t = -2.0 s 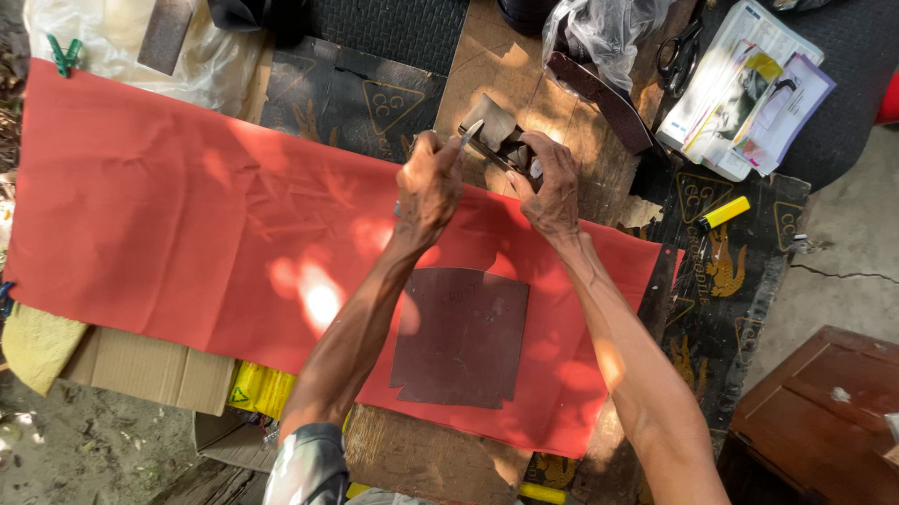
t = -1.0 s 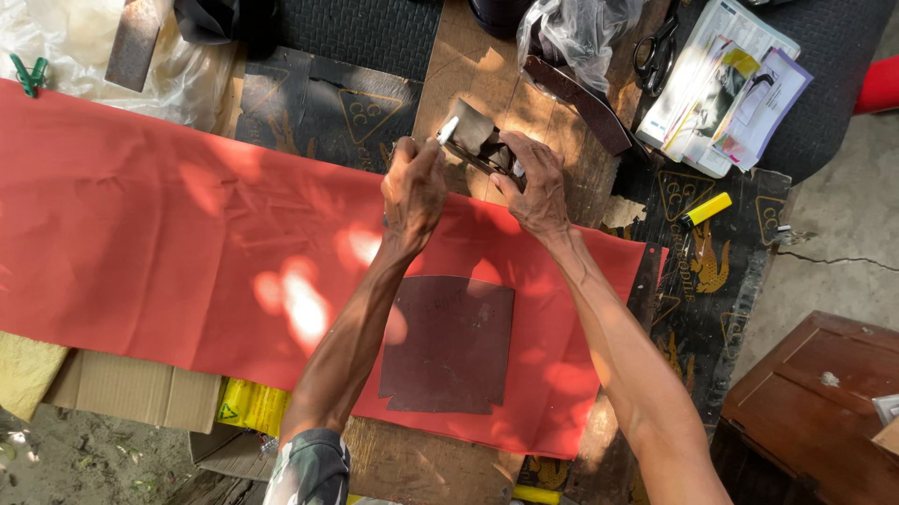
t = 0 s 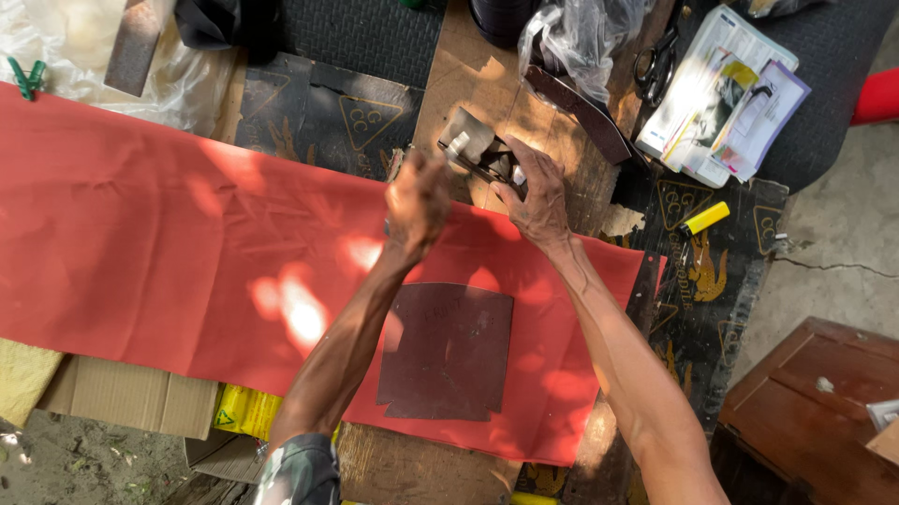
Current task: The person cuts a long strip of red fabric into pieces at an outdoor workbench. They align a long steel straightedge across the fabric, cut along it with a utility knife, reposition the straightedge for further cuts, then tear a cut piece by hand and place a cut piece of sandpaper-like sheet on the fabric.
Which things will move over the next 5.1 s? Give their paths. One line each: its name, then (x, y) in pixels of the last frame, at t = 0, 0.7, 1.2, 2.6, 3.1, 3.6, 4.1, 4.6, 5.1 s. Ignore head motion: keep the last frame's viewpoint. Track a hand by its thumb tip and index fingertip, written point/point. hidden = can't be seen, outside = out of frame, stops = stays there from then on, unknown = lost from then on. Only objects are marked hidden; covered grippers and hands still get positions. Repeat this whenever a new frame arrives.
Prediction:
light blue utility knife: (454, 149) (442, 159) (451, 180) (452, 156) (448, 155) (451, 177) (408, 164) (416, 177) (429, 175)
left hand: (446, 171)/(449, 164) (443, 159)/(445, 184) (448, 168)/(451, 181) (441, 172)/(445, 173) (437, 169)/(443, 176) (458, 168)/(446, 166) (421, 157)/(415, 173) (429, 177)/(428, 186) (432, 162)/(429, 175)
right hand: (495, 189)/(509, 139) (496, 187)/(506, 139) (495, 188)/(500, 142) (497, 194)/(514, 140) (495, 196)/(513, 140) (494, 194)/(522, 137) (513, 178)/(556, 122) (526, 191)/(575, 136) (617, 329)/(648, 304)

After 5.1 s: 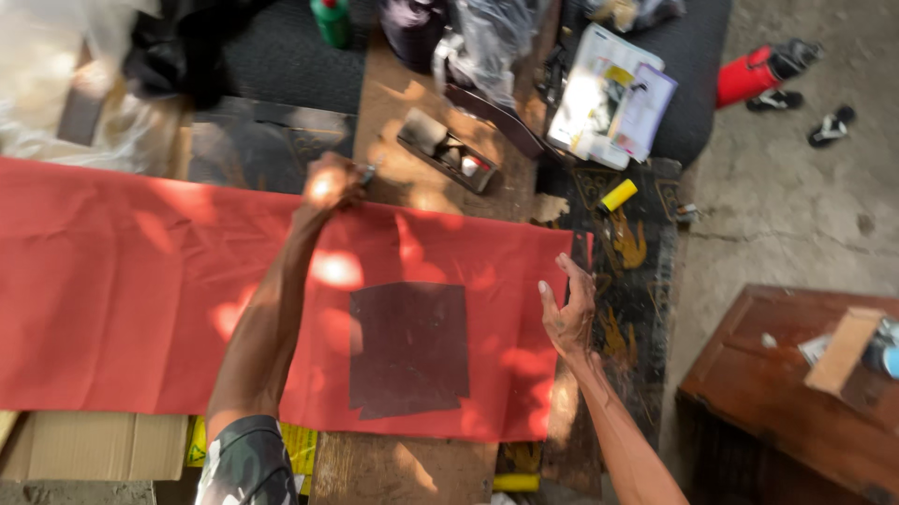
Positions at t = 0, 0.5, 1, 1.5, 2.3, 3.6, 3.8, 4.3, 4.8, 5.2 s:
light blue utility knife: (365, 177) (504, 427) (575, 472) (584, 395) (618, 264) (611, 277) (611, 257) stops
left hand: (366, 166)/(365, 177) (505, 393)/(506, 394) (594, 461)/(579, 458) (592, 392)/(592, 401) (625, 260)/(617, 253) (616, 264)/(609, 247) (618, 263)/(604, 247) (621, 256)/(613, 249) stops
right hand: (544, 284)/(563, 257) (602, 344)/(620, 290) (606, 348)/(618, 270) (611, 341)/(619, 268) (621, 322)/(628, 250) stops

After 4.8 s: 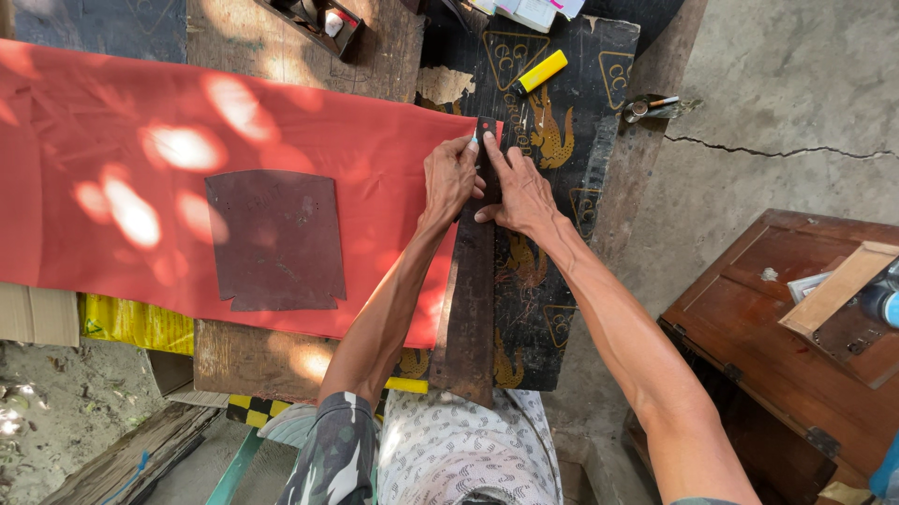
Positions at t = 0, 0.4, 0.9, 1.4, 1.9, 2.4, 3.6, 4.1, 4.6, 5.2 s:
light blue utility knife: (473, 144) (472, 146) (473, 145) (472, 145) (471, 148) (471, 150) (468, 166) (456, 220) (455, 225) (453, 233)
left hand: (473, 141)/(478, 137) (472, 140)/(478, 141) (472, 139)/(478, 153) (471, 140)/(477, 153) (472, 143)/(477, 160) (472, 143)/(477, 161) (464, 164)/(471, 174) (455, 215)/(461, 233) (452, 221)/(459, 234) (451, 230)/(459, 244)
right hand: (480, 225)/(489, 132) (481, 228)/(488, 134) (482, 225)/(488, 132) (481, 224)/(486, 130) (481, 224)/(486, 130) (480, 225)/(486, 131) (480, 224)/(486, 132) (477, 225)/(485, 133) (479, 230)/(472, 199) (461, 283)/(473, 207)

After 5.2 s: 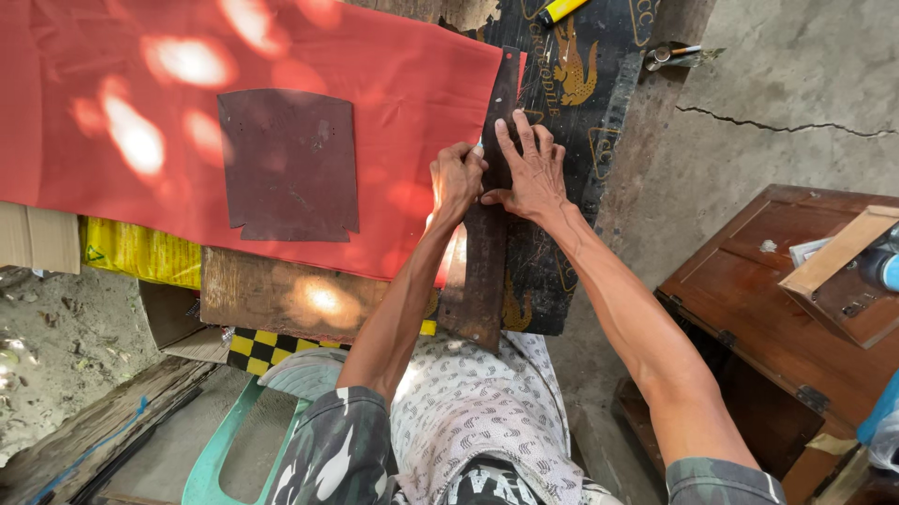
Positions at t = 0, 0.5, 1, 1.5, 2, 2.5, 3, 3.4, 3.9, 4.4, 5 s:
light blue utility knife: (478, 150) (477, 155) (476, 155) (475, 153) (477, 152) (478, 151) (472, 173) (463, 210) (462, 213) (457, 227) (446, 263)
left hand: (476, 146)/(483, 162) (476, 148)/(481, 162) (476, 148)/(483, 161) (475, 148)/(480, 162) (476, 147)/(482, 161) (478, 144)/(482, 158) (472, 167)/(476, 183) (466, 203)/(470, 220) (465, 207)/(468, 223) (462, 222)/(464, 238) (443, 269)/(451, 275)
right hand: (481, 206)/(499, 123) (480, 211)/(500, 126) (492, 223)/(499, 126) (493, 222)/(498, 126) (485, 220)/(500, 125) (484, 214)/(500, 121) (483, 216)/(500, 122) (482, 216)/(499, 122) (478, 253)/(484, 185) (475, 251)/(481, 180) (468, 281)/(461, 216)

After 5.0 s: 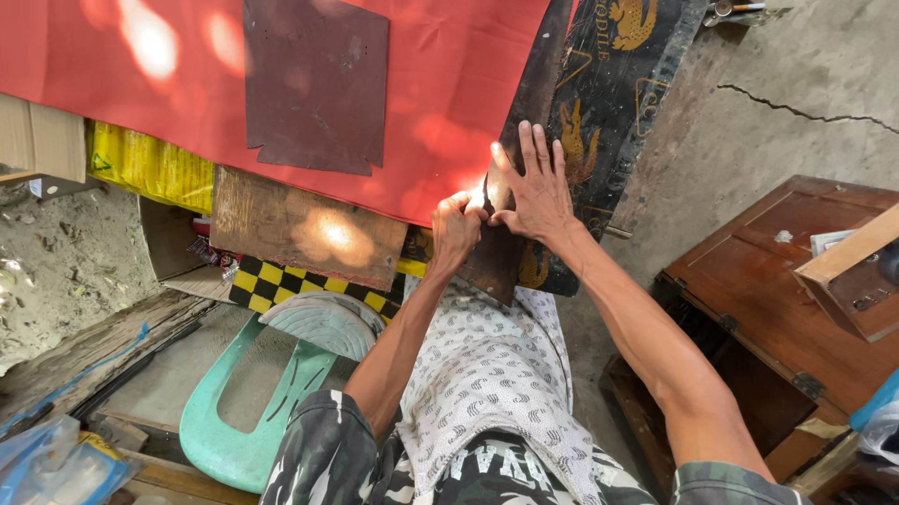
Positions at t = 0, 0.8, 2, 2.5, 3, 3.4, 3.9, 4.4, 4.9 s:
light blue utility knife: (476, 201) (456, 255) (446, 265) (440, 293) (482, 211) (479, 214) (472, 227) (452, 268) (435, 282)
left hand: (473, 206)/(481, 214) (456, 257)/(459, 270) (450, 236)/(447, 246) (446, 264)/(453, 265) (483, 215)/(482, 210) (482, 217)/(480, 214) (472, 225)/(473, 232) (451, 272)/(451, 261) (445, 284)/(436, 274)
right hand: (496, 224)/(498, 151) (491, 221)/(490, 147) (489, 227)/(514, 142) (491, 224)/(513, 140) (495, 222)/(502, 138) (495, 225)/(502, 141) (491, 231)/(492, 147) (486, 233)/(486, 155) (484, 235)/(487, 157)

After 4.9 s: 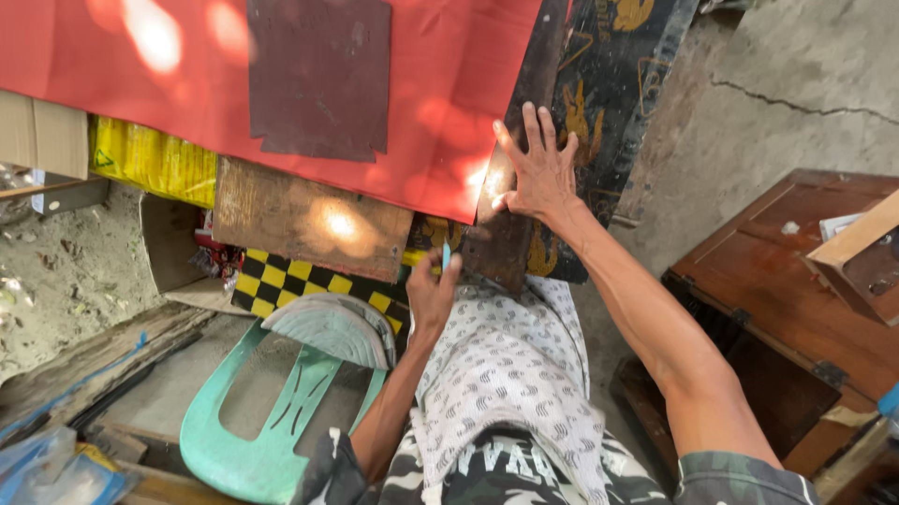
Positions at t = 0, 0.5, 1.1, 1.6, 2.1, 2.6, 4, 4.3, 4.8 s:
light blue utility knife: (445, 258) (437, 220) (431, 213) (479, 229) (476, 224) (474, 220) (444, 243) (439, 237) (483, 224)
left hand: (457, 259)/(446, 252) (454, 202)/(438, 202) (447, 203)/(430, 204) (481, 234)/(485, 229) (477, 226)/(478, 223) (472, 222)/(472, 230) (450, 208)/(449, 223) (452, 217)/(450, 236) (490, 224)/(489, 221)
right hand: (495, 209)/(496, 125) (502, 204)/(521, 111) (497, 205)/(498, 171) (503, 205)/(503, 182) (502, 205)/(498, 177) (500, 202)/(497, 177) (497, 205)/(494, 169) (502, 200)/(497, 185) (507, 202)/(499, 183)

